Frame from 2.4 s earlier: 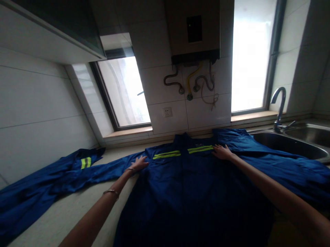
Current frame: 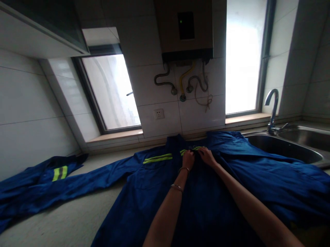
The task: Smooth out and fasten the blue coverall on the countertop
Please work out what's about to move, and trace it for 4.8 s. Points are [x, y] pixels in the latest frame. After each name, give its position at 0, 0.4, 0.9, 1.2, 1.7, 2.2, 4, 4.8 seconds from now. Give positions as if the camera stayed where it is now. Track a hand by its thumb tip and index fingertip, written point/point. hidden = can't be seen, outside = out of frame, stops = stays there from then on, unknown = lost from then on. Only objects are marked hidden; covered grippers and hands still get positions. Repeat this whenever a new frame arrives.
blue coverall jacket with reflective chest stripes: [179, 191] [180, 191] [180, 191] [180, 191] [181, 192] [181, 196] [179, 197] [179, 197]
left hand: [194, 154]/[194, 156] [194, 154]/[194, 155] [193, 153]/[196, 152] [193, 154]/[195, 154] [197, 159]/[194, 152] [197, 163]/[194, 156] [122, 169]/[122, 162] [196, 205]/[187, 194]
right hand: [199, 151]/[197, 151] [199, 155]/[196, 152] [198, 155]/[196, 152] [198, 155]/[195, 153] [208, 149]/[205, 146] [201, 156]/[198, 150] [199, 159]/[197, 155] [197, 159]/[195, 158]

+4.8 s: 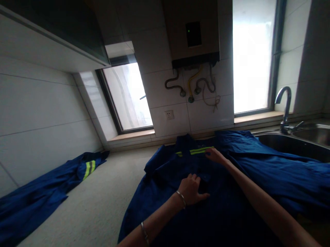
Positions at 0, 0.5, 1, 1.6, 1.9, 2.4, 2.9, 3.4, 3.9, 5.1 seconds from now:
blue coverall jacket with reflective chest stripes: [191, 189] [192, 190] [193, 194] stops
left hand: [207, 193]/[199, 184] [206, 197]/[197, 189] [208, 198]/[200, 192] [229, 212]/[218, 209] [229, 216]/[218, 203] [206, 186]/[206, 183] [208, 188]/[207, 188] [205, 183]/[207, 181] [208, 184]/[208, 177] [205, 185]/[205, 177]
right hand: [206, 156]/[204, 155] [209, 176]/[203, 172] [212, 186]/[202, 182] [231, 192]/[222, 188] [234, 196]/[223, 191] [224, 193]/[222, 195] [215, 181]/[213, 180] [217, 185]/[211, 179] [215, 185]/[209, 181] [212, 186]/[207, 183]

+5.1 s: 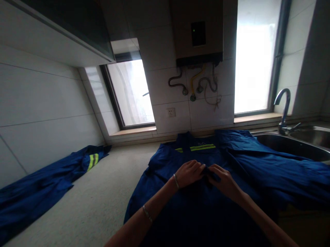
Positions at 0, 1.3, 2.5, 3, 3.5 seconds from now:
left hand: [204, 176]/[204, 169] [201, 171]/[202, 172] [185, 160]/[184, 162] [55, 145]/[38, 150] [125, 161]/[119, 158]
right hand: [210, 177]/[206, 174] [209, 174]/[206, 170] [201, 164]/[198, 153] [209, 183]/[205, 172] [209, 183]/[205, 172]

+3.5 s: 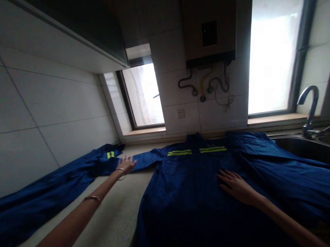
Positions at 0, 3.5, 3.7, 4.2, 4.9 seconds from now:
left hand: [138, 159]/[133, 156] [195, 182]/[200, 166] [199, 175]/[204, 174] [199, 168]/[205, 168] [211, 180]/[213, 178]
right hand: [221, 187]/[216, 175] [207, 176]/[206, 178] [217, 172]/[209, 171] [226, 184]/[217, 181] [225, 184]/[218, 176]

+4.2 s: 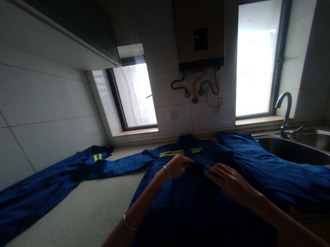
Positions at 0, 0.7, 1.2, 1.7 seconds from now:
left hand: [190, 167]/[196, 166] [200, 176]/[203, 175] [200, 181]/[205, 177] [199, 180]/[200, 178]
right hand: [213, 179]/[206, 177] [213, 179]/[207, 172] [213, 182]/[206, 181] [208, 180]/[207, 184]

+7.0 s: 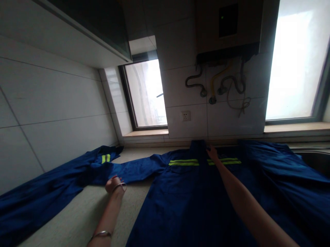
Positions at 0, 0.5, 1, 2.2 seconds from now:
blue coverall jacket with reflective chest stripes: [201, 198] [202, 199] [204, 204] [204, 206]
right hand: [208, 150]/[209, 145] [213, 145]/[212, 143] [218, 161]/[217, 160] [219, 161]/[218, 160]

